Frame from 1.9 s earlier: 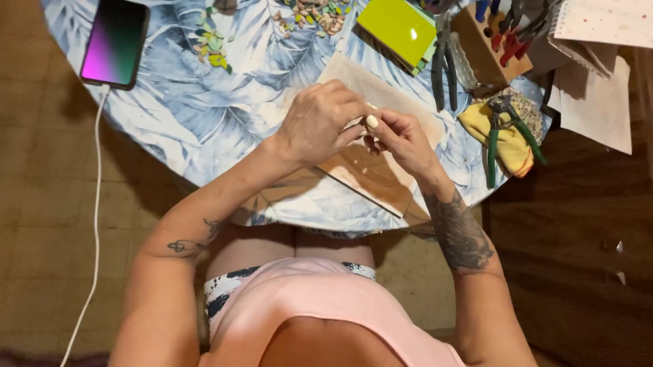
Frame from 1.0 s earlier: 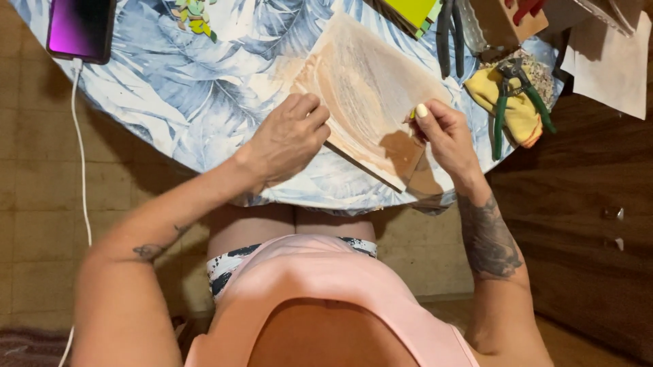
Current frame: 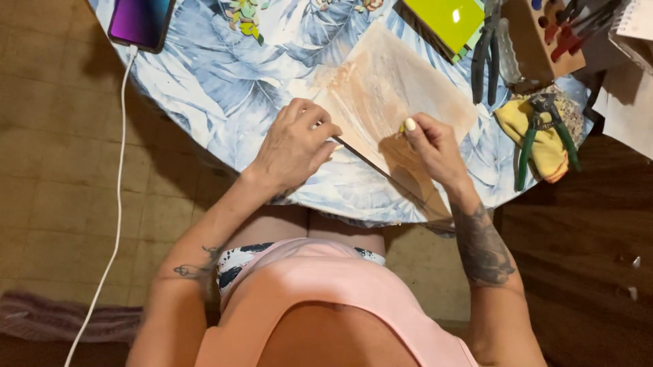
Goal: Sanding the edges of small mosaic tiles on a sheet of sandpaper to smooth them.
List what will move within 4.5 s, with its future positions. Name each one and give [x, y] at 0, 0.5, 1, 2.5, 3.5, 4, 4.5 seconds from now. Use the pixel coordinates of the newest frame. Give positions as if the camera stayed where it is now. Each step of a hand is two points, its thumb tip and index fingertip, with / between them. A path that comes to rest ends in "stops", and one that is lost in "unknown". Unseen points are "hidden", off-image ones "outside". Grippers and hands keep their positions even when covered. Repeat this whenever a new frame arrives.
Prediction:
small yellow-green mosaic tile: [403, 128] [395, 127] [382, 129] hidden hidden hidden [422, 150]
left hand: [332, 145]/[334, 136] [214, 61]/[178, 44] [365, 199]/[365, 158] [363, 208]/[362, 156] [364, 213]/[365, 157] [368, 201]/[368, 158] [371, 199]/[378, 158]
right hand: [406, 122]/[399, 135] [396, 121]/[392, 137] [384, 123]/[385, 135] [367, 133]/[374, 133] [358, 117]/[362, 117] [441, 151]/[450, 150] [424, 147]/[422, 159]

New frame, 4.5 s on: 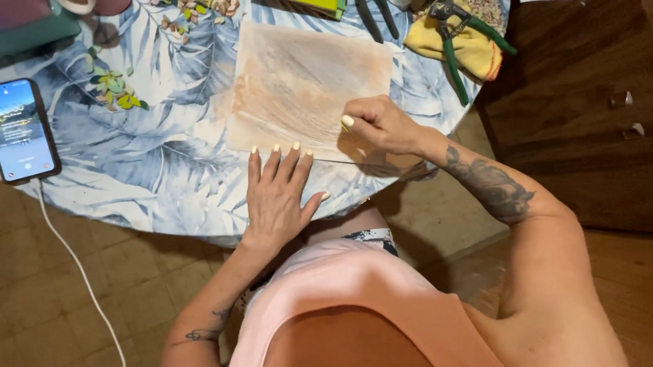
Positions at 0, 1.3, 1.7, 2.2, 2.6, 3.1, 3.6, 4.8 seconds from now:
small yellow-green mosaic tile: [345, 125] [334, 140] [330, 141] [330, 140] [333, 141] hidden hidden hidden
left hand: [325, 194]/[310, 155] [331, 154]/[327, 141] [329, 150]/[324, 137] [327, 147]/[323, 138] [330, 150]/[327, 141] [326, 203]/[310, 160] [327, 207]/[310, 162] [327, 210]/[307, 163]
right hand: [344, 122]/[351, 132] [337, 138]/[342, 147] [328, 137]/[340, 147] [331, 137]/[340, 148] [336, 139]/[346, 149] [285, 130]/[293, 130] [355, 161]/[361, 156] [327, 156]/[329, 150]

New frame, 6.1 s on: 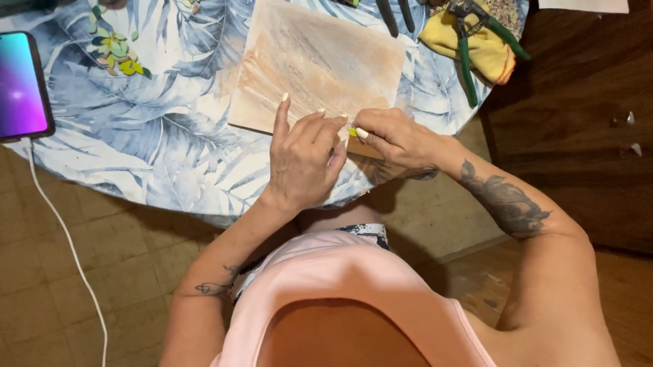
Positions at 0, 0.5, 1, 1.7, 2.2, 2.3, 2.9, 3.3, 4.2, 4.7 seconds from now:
small yellow-green mosaic tile: [353, 131] [342, 128] hidden hidden hidden hidden hidden hidden [340, 138] [339, 134]
left hand: [343, 143]/[343, 123] [340, 136]/[333, 134] [331, 183]/[316, 145] [335, 199]/[318, 147] [337, 198]/[318, 148] [335, 200]/[317, 147] [333, 196]/[316, 145] [334, 196]/[316, 148] [336, 149]/[345, 126] [336, 142]/[338, 125]
right hand: [361, 133]/[361, 141] [349, 121]/[356, 139] [364, 141]/[374, 142] [360, 138]/[366, 139] [309, 120]/[319, 121] [355, 144]/[365, 143] [307, 118]/[314, 119] [252, 87]/[262, 89] [338, 132]/[340, 148] [341, 133]/[343, 143]

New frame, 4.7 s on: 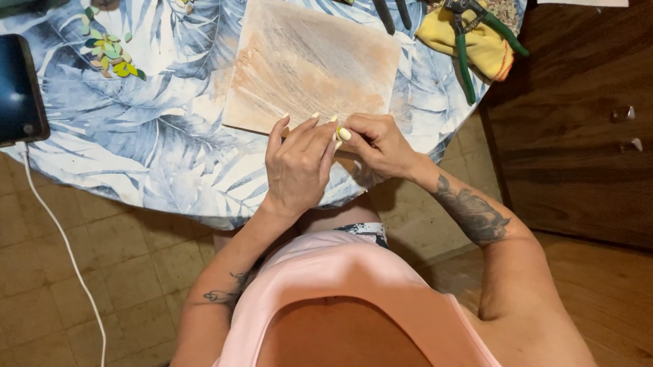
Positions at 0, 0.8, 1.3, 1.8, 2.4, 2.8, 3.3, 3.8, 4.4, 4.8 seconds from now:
small yellow-green mosaic tile: [339, 135] [340, 135] hidden hidden hidden hidden hidden [355, 134] hidden hidden
left hand: [336, 142]/[337, 126] [343, 147]/[336, 129] [329, 185]/[316, 143] [334, 191]/[316, 143] [335, 191]/[313, 144] [335, 190]/[314, 146] [336, 165]/[325, 132] [346, 133]/[341, 136] [345, 134]/[345, 144] [336, 183]/[320, 140]
right hand: [340, 133]/[342, 143] [337, 133]/[333, 142] [312, 124]/[320, 122] [353, 150]/[364, 144] [321, 136]/[328, 133] [241, 65]/[248, 59] [386, 129]/[392, 126] [358, 134]/[364, 141] [356, 137]/[369, 145] [365, 136]/[376, 135]

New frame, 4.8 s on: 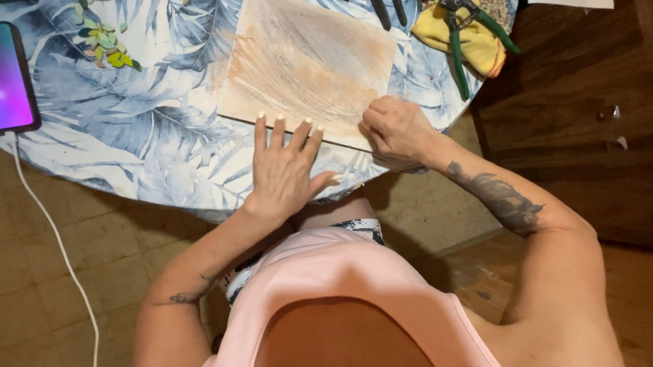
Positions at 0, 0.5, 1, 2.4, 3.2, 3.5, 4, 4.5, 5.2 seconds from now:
small yellow-green mosaic tile: hidden hidden hidden [320, 115] hidden hidden hidden hidden [284, 83]
left hand: [333, 175]/[318, 132] [329, 183]/[315, 133] [328, 185]/[314, 133] [310, 122]/[320, 103] [311, 174]/[288, 132] [312, 180]/[288, 136] [312, 183]/[289, 132] [315, 190]/[288, 138] [270, 95]/[281, 65]
right hand: [362, 128]/[372, 128] [245, 48]/[255, 48] [277, 78]/[295, 92] [322, 112]/[316, 128] [265, 99]/[279, 102] [326, 137]/[332, 133] [323, 131]/[328, 125] [258, 88]/[264, 81] [286, 86]/[284, 101]

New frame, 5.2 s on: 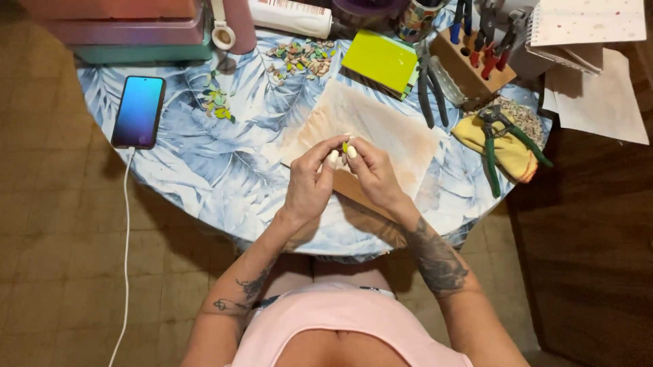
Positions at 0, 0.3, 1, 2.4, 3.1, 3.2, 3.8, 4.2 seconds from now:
small yellow-green mosaic tile: [345, 148] [347, 146] hidden hidden [369, 169] [365, 173] [369, 176] [369, 177]
left hand: [332, 154]/[346, 135] [332, 150]/[350, 134] [343, 224]/[334, 188] [339, 213]/[335, 182] [364, 168]/[369, 168] [361, 162]/[366, 170] [363, 181]/[367, 174] [355, 174]/[368, 174]
right hand: [345, 151]/[340, 161] [347, 146]/[344, 160] [351, 176]/[358, 174] [410, 166]/[417, 166] [371, 172]/[372, 187] [370, 174]/[370, 190] [375, 173]/[375, 188] [376, 172]/[373, 190]

